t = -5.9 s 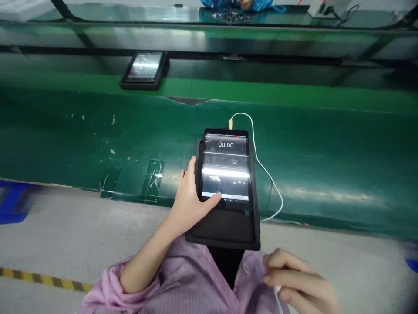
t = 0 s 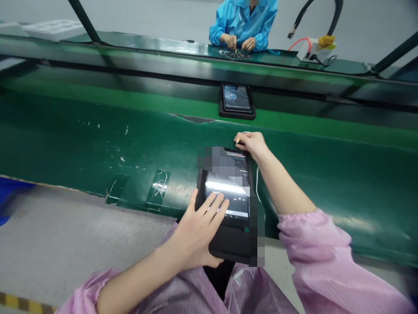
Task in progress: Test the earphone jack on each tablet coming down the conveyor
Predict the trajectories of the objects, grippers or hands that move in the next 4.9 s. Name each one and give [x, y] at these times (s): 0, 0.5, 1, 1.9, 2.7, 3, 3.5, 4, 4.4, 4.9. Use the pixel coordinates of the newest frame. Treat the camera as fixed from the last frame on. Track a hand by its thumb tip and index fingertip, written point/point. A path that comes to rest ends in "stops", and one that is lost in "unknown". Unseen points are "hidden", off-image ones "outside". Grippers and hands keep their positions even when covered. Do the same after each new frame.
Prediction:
black tablet: [227, 187] [232, 185] [220, 95] [230, 89] stops
black foam tray: [226, 211] [230, 212] [216, 109] [230, 98] stops
black tablet: [236, 98] [236, 98] [255, 93] [266, 170] [221, 203] [221, 203] [221, 199] [226, 191] [233, 178] [268, 192]
black foam tray: [237, 103] [237, 103] [256, 99] [269, 178] [224, 211] [224, 209] [224, 204] [226, 191] stops
white wired earphones: [257, 188] [269, 176] [262, 185] [221, 230] [353, 280] [294, 208] [293, 181] [318, 170] [365, 169] hidden
left hand: [226, 257]/[228, 204] [229, 241]/[229, 239] [205, 138]/[205, 137] [234, 154]/[233, 152] [205, 211]/[195, 181] [219, 254]/[200, 199] [218, 254]/[198, 196] [218, 246]/[196, 182] [189, 186]/[213, 177] [204, 199]/[222, 194]
right hand: [236, 133]/[240, 138] [269, 123]/[272, 120] [265, 107]/[266, 113] [280, 204]/[289, 216] [279, 201]/[266, 197] [235, 163]/[231, 165] [245, 153]/[246, 161] [252, 142]/[248, 143] [282, 128]/[287, 132] unknown

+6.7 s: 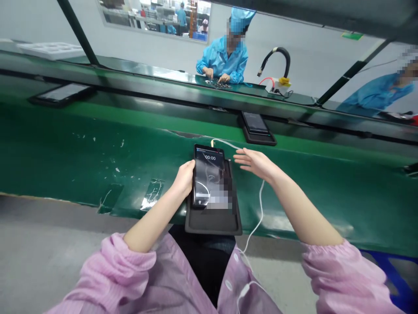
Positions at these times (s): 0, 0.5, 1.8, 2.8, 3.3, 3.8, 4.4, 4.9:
white wired earphones: [261, 201] [256, 203] hidden hidden hidden [244, 183] [246, 188] [243, 191]
left hand: [199, 152]/[203, 163] [206, 185]/[192, 164] [206, 190]/[194, 165] [204, 186]/[195, 166] [208, 186]/[195, 165] [213, 192]/[195, 165] [214, 192]/[194, 165] [211, 190]/[195, 165]
right hand: [242, 147]/[236, 151] outside unknown

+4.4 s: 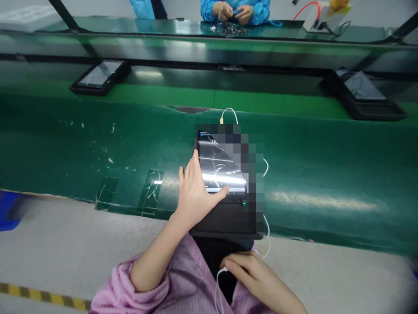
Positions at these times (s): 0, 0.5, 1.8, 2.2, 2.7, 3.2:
white wired earphones: [266, 174] [262, 178] [257, 188] [260, 174] [257, 176] [257, 172]
left hand: [225, 185]/[197, 151] [221, 183]/[199, 151] [220, 201]/[202, 157] [215, 197]/[201, 160] stops
right hand: [223, 259]/[222, 278] [229, 252]/[227, 266] [219, 115]/[225, 126] [216, 118]/[224, 128] stops

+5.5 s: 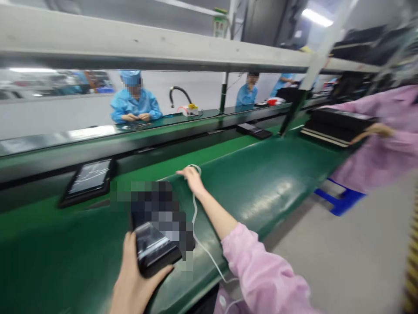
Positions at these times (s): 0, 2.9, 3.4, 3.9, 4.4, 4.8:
black tablet: [157, 229] [189, 157] stops
black foam tray: [160, 242] [191, 160] stops
black tablet: [89, 178] hidden hidden [124, 292] [112, 274] [117, 267]
black foam tray: [88, 184] hidden hidden [126, 309] [118, 282] [123, 274]
white wired earphones: [195, 229] [246, 278] outside outside outside [194, 307]
right hand: [183, 172]/[184, 174] [327, 170]/[326, 167] [252, 265]/[244, 254] [192, 280]/[183, 278] [184, 282]/[163, 298] [172, 282]/[154, 300]

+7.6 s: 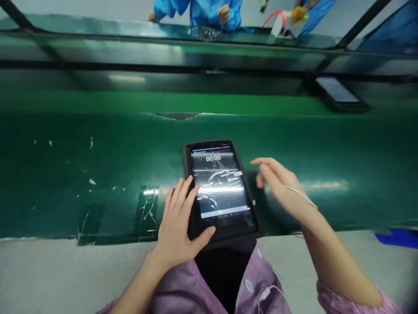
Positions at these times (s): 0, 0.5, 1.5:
black tablet: [219, 185] [218, 184] [217, 200]
black foam tray: [220, 193] [220, 194] [218, 213]
white wired earphones: [303, 196] [273, 162] [322, 229]
left hand: [209, 220]/[199, 185] [211, 221]/[196, 185] [194, 204]/[182, 173]
right hand: [260, 164]/[248, 165] [243, 146]/[227, 142] [247, 144]/[242, 139]

